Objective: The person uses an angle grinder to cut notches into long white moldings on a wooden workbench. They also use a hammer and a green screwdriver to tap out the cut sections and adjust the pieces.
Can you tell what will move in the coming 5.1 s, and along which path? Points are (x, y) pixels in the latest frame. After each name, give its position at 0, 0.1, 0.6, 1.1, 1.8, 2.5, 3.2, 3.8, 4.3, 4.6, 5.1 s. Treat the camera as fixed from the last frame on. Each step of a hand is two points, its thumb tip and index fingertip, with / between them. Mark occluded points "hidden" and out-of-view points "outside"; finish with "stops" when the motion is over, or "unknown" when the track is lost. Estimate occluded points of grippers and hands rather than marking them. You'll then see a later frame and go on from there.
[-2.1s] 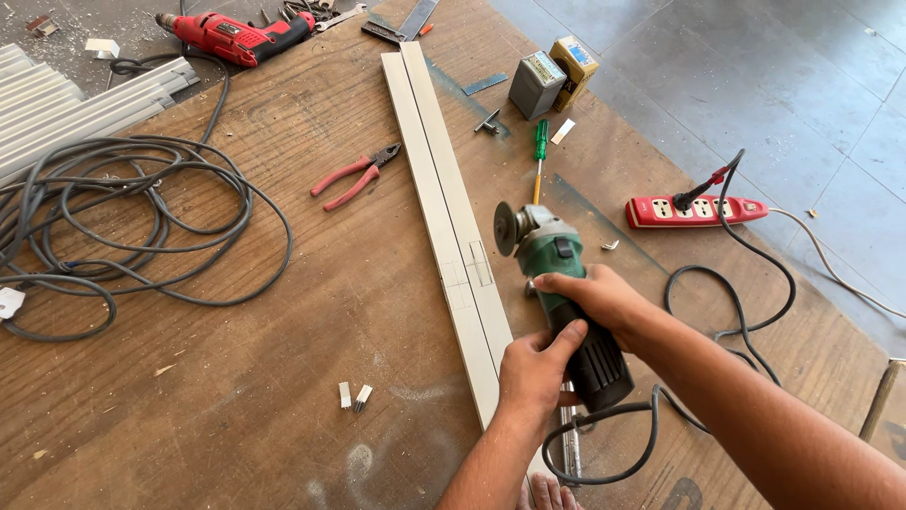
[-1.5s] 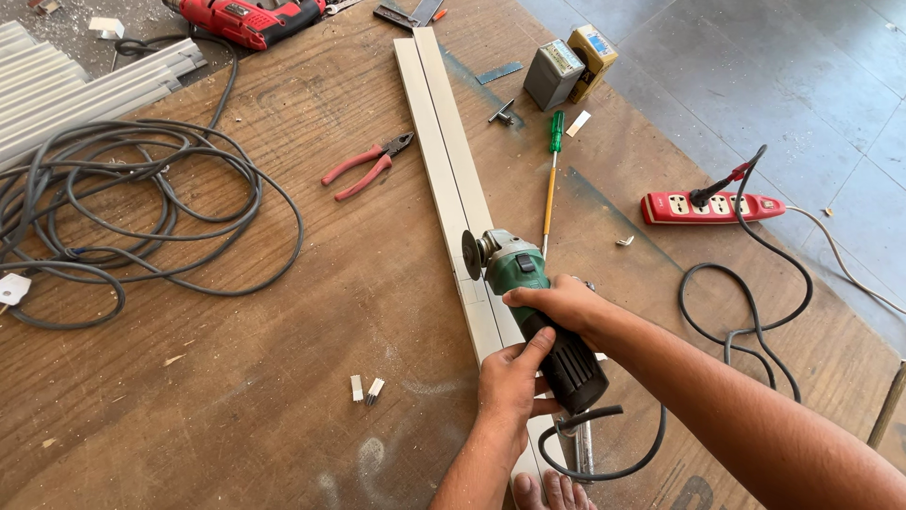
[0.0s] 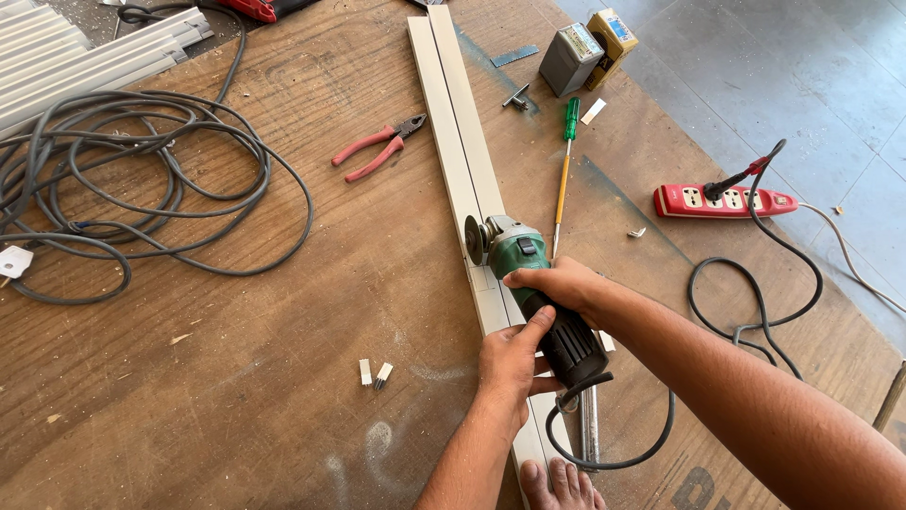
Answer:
green and black angle grinder: (544, 295) (544, 295) (539, 297) (538, 301) (539, 319) (542, 334) (562, 309) (553, 299) stops
left hand: (546, 310)/(551, 330) (546, 310)/(551, 331) (544, 312)/(548, 333) (542, 316)/(547, 336) (544, 334)/(550, 354) (547, 349)/(552, 368) (571, 325)/(574, 347) (559, 310)/(564, 333) stops
right hand: (511, 283)/(533, 294) (510, 282)/(533, 293) (508, 283)/(532, 293) (506, 287)/(532, 298) (507, 303)/(531, 311) (510, 319)/(531, 329) (533, 288)/(553, 302) (521, 281)/(542, 295) stops

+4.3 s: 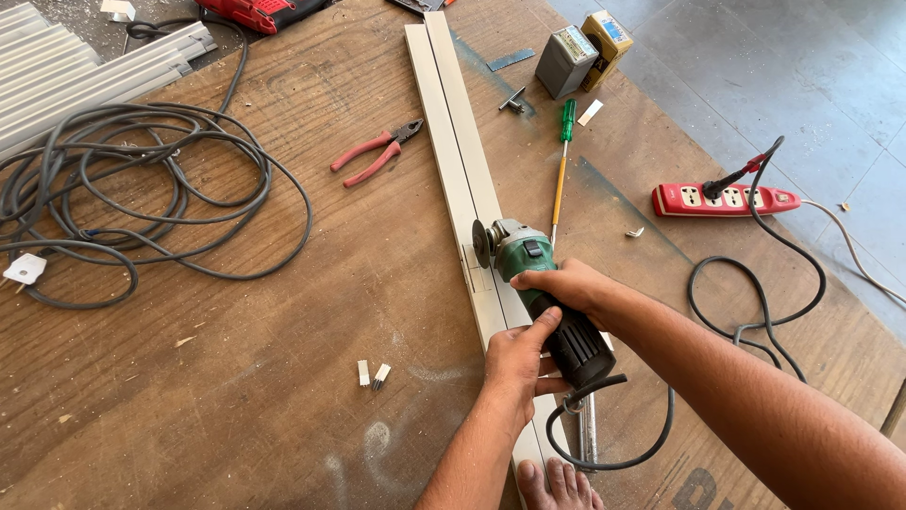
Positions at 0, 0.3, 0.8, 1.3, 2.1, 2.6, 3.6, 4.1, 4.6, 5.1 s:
green and black angle grinder: (549, 299) (549, 299) (548, 299) (548, 297) (548, 306) (548, 318) (552, 332) (563, 341) (639, 337) (745, 386)
left hand: (553, 310)/(556, 334) (554, 311)/(557, 335) (553, 311)/(557, 334) (553, 309)/(557, 333) (551, 319)/(556, 342) (554, 332)/(559, 354) (556, 345)/(562, 367) (573, 358)/(575, 380) (546, 388)/(493, 360) (550, 394)/(488, 345)
right hand: (519, 283)/(546, 294) (518, 284)/(543, 297) (517, 283)/(541, 297) (516, 282)/(540, 294) (516, 292)/(543, 303) (516, 304)/(539, 310) (519, 316)/(540, 324) (532, 321)/(547, 333) (632, 312)/(619, 333) (743, 358)/(717, 369)

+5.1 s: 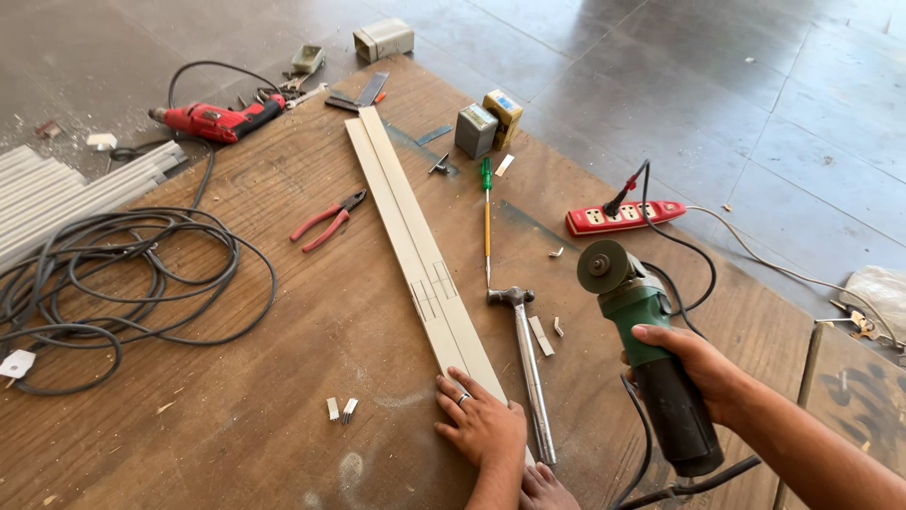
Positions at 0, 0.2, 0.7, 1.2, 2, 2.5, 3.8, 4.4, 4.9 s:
green and black angle grinder: (648, 354) (668, 351) (609, 343) (530, 321) (546, 337) (548, 334) (512, 306) stops
pair of long white moldings: (432, 290) (429, 292) (382, 295) (298, 337) (322, 366) (386, 327) (391, 300) stops
left hand: (508, 404)/(445, 369) (502, 405)/(437, 365) (356, 433)/(324, 372) (222, 493)/(228, 431) (249, 491)/(241, 424) (332, 429)/(324, 369) (366, 380)/(352, 342) stops
right hand: (637, 330)/(629, 347) (657, 325)/(646, 350) (593, 328)/(589, 341) (505, 312)/(518, 322) (521, 326)/(531, 336) (524, 328)/(532, 332) (488, 310)/(502, 303) stops

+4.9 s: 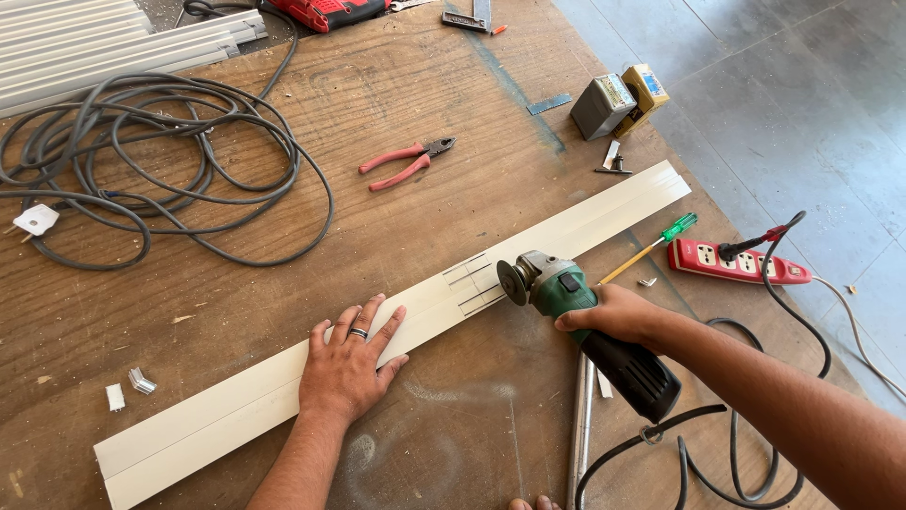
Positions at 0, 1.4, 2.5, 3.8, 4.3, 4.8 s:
green and black angle grinder: (589, 330) (556, 350) (552, 345) (596, 307) (580, 288) (575, 288)
right hand: (564, 328)/(581, 317) (525, 346)/(542, 336) (521, 344)/(544, 333) (562, 301)/(584, 296) (552, 283)/(567, 283) (546, 283)/(564, 283)

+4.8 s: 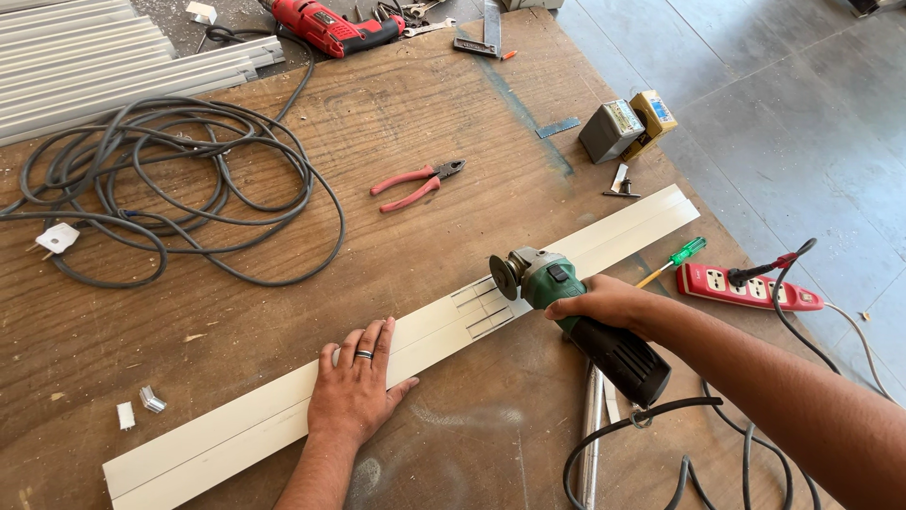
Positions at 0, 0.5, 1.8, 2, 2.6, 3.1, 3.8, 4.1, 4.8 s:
green and black angle grinder: (580, 320) (581, 319) (584, 317) (587, 313) (541, 334) (539, 335) (545, 335) (539, 329) (663, 401)
pair of long white moldings: (470, 315) (469, 312) (468, 313) (468, 313) (453, 321) (452, 321) (454, 320) (452, 320) (472, 303)
right hand: (552, 315)/(569, 314) (552, 315)/(571, 312) (553, 314)/(573, 308) (555, 308)/(573, 308) (508, 332)/(532, 326) (505, 333)/(531, 328) (511, 334)/(537, 326) (507, 330)/(535, 323) (684, 349)/(630, 376)

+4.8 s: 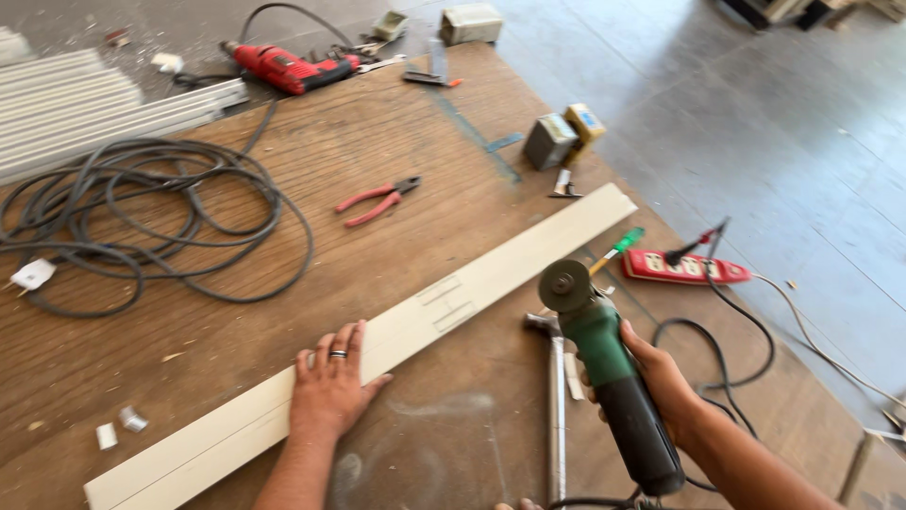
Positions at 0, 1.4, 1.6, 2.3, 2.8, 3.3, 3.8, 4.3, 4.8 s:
green and black angle grinder: (612, 371) (671, 438) (684, 438) (683, 401) stops
pair of long white moldings: (439, 306) (446, 304) (446, 304) (446, 304) (449, 312) (430, 318) (430, 323) (539, 274) (539, 274)
green-handled screwdriver: (603, 261) (603, 261) (603, 261) (603, 261) (606, 265) (559, 259) (508, 274) hidden hidden
left hand: (387, 378)/(356, 321) outside/(663, 490) (678, 491)/(652, 451) (560, 452)/(529, 399) (396, 386)/(357, 329) (371, 384)/(336, 328) (390, 373)/(351, 318) (692, 143)/(646, 17) (652, 156)/(592, 86)
right hand: (622, 320)/(581, 352) (665, 444)/(672, 440) (680, 447)/(684, 437) (571, 329)/(582, 316) (582, 275)/(581, 283) (504, 305)/(502, 297) (472, 311)/(470, 307) (468, 326)/(460, 323) (451, 298)/(446, 275)

